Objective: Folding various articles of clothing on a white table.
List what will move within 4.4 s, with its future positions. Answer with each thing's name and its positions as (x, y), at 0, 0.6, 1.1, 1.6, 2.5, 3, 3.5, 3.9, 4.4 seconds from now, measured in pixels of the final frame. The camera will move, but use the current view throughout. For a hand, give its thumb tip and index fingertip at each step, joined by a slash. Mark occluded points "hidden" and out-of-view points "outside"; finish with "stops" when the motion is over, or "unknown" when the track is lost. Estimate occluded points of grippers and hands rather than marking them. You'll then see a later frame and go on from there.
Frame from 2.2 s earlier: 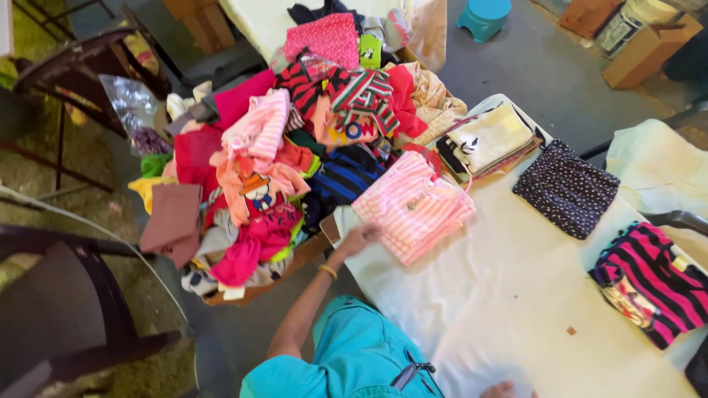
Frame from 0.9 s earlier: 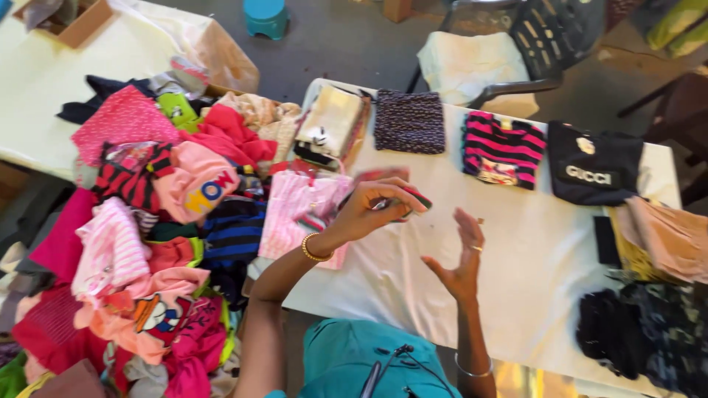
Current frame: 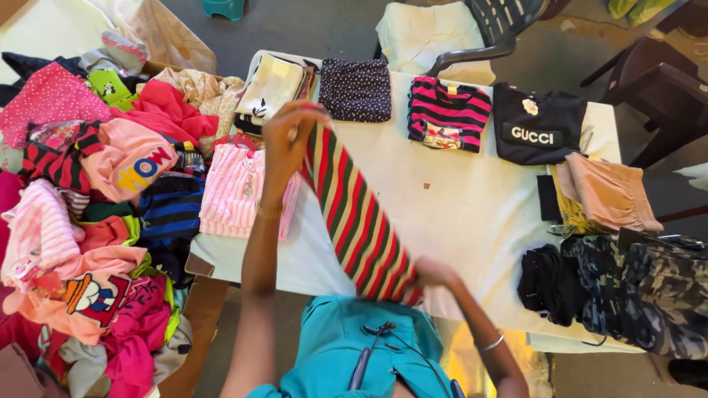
red, green and white striped t-shirt: (354, 216) (352, 152) (363, 186) (357, 187) (369, 212) (373, 196) (423, 153) (376, 190) (368, 186)
left hand: (308, 117)/(322, 114) (327, 220)/(331, 218) (368, 260)/(371, 251) (360, 271)/(364, 269) (325, 265)/(324, 256) (331, 192)/(333, 190) (333, 118)/(337, 115) (308, 190)/(306, 176) (395, 267)/(394, 253)
right hand: (408, 301)/(403, 286) (444, 266)/(445, 254) (395, 245)/(394, 218) (376, 205)/(364, 191) (431, 245)/(425, 229) (422, 228)/(414, 221) (492, 217)/(492, 205) (395, 280)/(399, 275) (398, 257)/(397, 251)

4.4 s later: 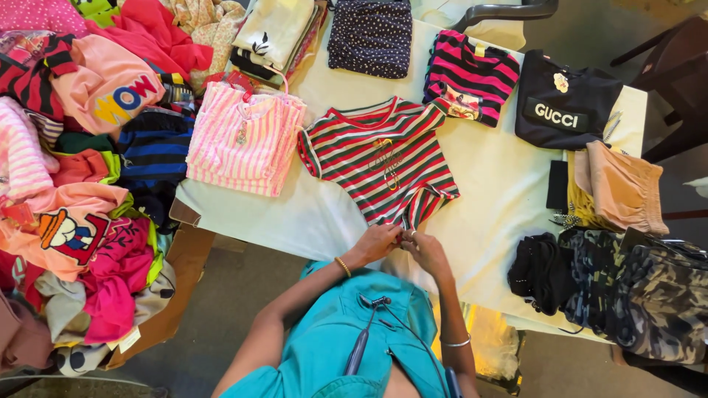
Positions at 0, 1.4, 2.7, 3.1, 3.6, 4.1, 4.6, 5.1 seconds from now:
red, green and white striped t-shirt: (384, 163) (402, 190) (403, 188) (408, 181) (421, 265) (391, 174) (393, 174) (387, 177)
left hand: (398, 250)/(400, 237) (417, 260)/(420, 254) (307, 181)/(314, 175) (320, 175)/(323, 164) (314, 191)/(316, 177) (376, 85)/(370, 67) (331, 223)/(313, 218) (325, 219)/(322, 213)
right hand: (403, 242)/(403, 236) (493, 247)/(489, 244) (420, 280)/(416, 269) (488, 270)/(490, 262) (571, 303)/(562, 295) (525, 188)/(535, 190) (410, 229)/(394, 241) (449, 221)/(435, 215)

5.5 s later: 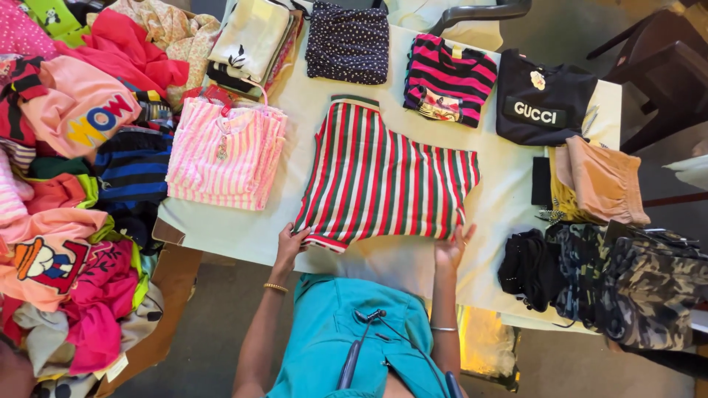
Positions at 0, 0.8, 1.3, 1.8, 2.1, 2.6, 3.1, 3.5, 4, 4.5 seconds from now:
red, green and white striped t-shirt: (378, 182) (382, 200) (385, 190) (393, 187) (393, 206) (395, 206) (392, 211) (391, 216) (399, 219) (393, 221)
left hand: (309, 227)/(305, 225) (298, 249)/(288, 246) (299, 189)/(285, 181) (311, 210)/(312, 205) (307, 227)/(308, 223) (349, 130)/(360, 120) (347, 148)/(353, 144) (303, 211)/(304, 204) (348, 193)/(348, 181) (340, 181)/(344, 175)
right hand: (461, 228)/(475, 223) (463, 261)/(479, 261) (480, 242)/(497, 243) (467, 248)/(470, 244) (466, 271)/(465, 269) (476, 190)/(474, 184) (467, 197)/(466, 196) (475, 235)/(479, 229) (460, 222)/(465, 211) (470, 211)/(469, 208)

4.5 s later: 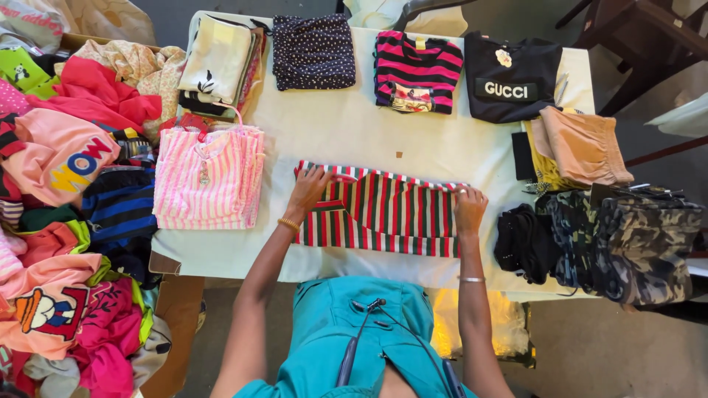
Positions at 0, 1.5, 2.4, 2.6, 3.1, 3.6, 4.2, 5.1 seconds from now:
red, green and white striped t-shirt: (383, 212) (381, 206) (336, 200) (338, 201) (338, 202) (337, 200) (342, 199) (398, 149)
left hand: (325, 180)/(328, 174) (336, 223)/(332, 208) (325, 186)/(306, 181) (320, 181)/(307, 170) (317, 217)/(289, 211) (304, 216)/(295, 216) (373, 199)/(385, 192) (362, 123)/(366, 120)
right hand: (458, 190)/(457, 187) (458, 187)/(481, 198) (325, 236)/(325, 220) (352, 219)/(351, 205) (367, 240)/(375, 220) (360, 240)/(363, 233) (367, 228)/(383, 223) (441, 150)/(436, 139)

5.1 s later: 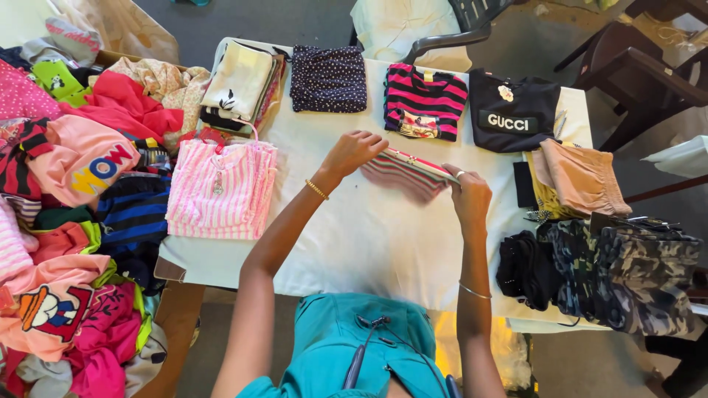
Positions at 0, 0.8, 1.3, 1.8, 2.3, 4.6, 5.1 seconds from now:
red, green and white striped t-shirt: (407, 174) (382, 216) (381, 223) (377, 226) (411, 253) (438, 108) (438, 108)
peach t-shirt with WOW print: (81, 161) (81, 161) (81, 161) (81, 161) hidden (14, 133) outside
left hand: (373, 148)/(378, 146) (341, 244)/(329, 232) (349, 251)/(339, 240) (347, 256)/(340, 251) (368, 252)/(368, 242) (100, 168)/(83, 156) (193, 146)/(192, 149)
right hand: (448, 177)/(445, 166) (408, 252)/(419, 251) (398, 260)/(405, 265) (404, 263)/(411, 267) (469, 255)/(470, 252) unknown

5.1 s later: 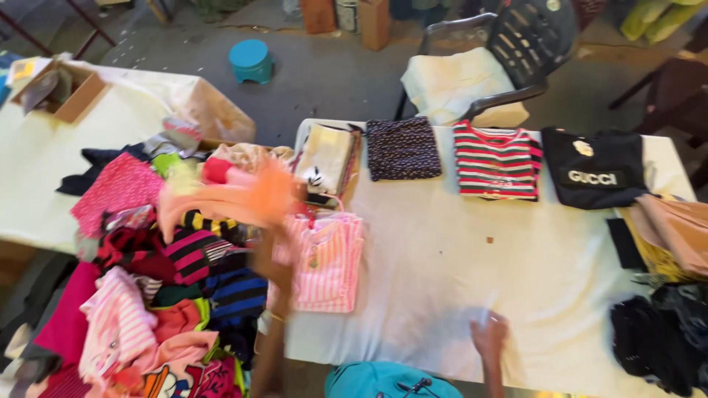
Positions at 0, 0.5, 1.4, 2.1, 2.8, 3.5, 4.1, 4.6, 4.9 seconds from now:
peach t-shirt with WOW print: (232, 197) (560, 330) (434, 268) (444, 268) (465, 317) (471, 345) (484, 201) (464, 259) (457, 274)
left hand: (288, 233)/(287, 235) (516, 338)/(520, 328) (448, 325)/(429, 290) (457, 315)/(464, 297) (495, 293)/(500, 275) (407, 315)/(417, 298) (406, 272)/(418, 261) (402, 325)/(404, 322) (391, 330)/(395, 325)
right hand: (473, 318)/(489, 309) (549, 356)/(556, 334) (508, 337)/(501, 303) (467, 312)/(469, 297) (499, 326)/(500, 279) (557, 349)/(547, 336) (598, 291)/(601, 278) (565, 320)/(565, 316) (557, 344)/(556, 338)

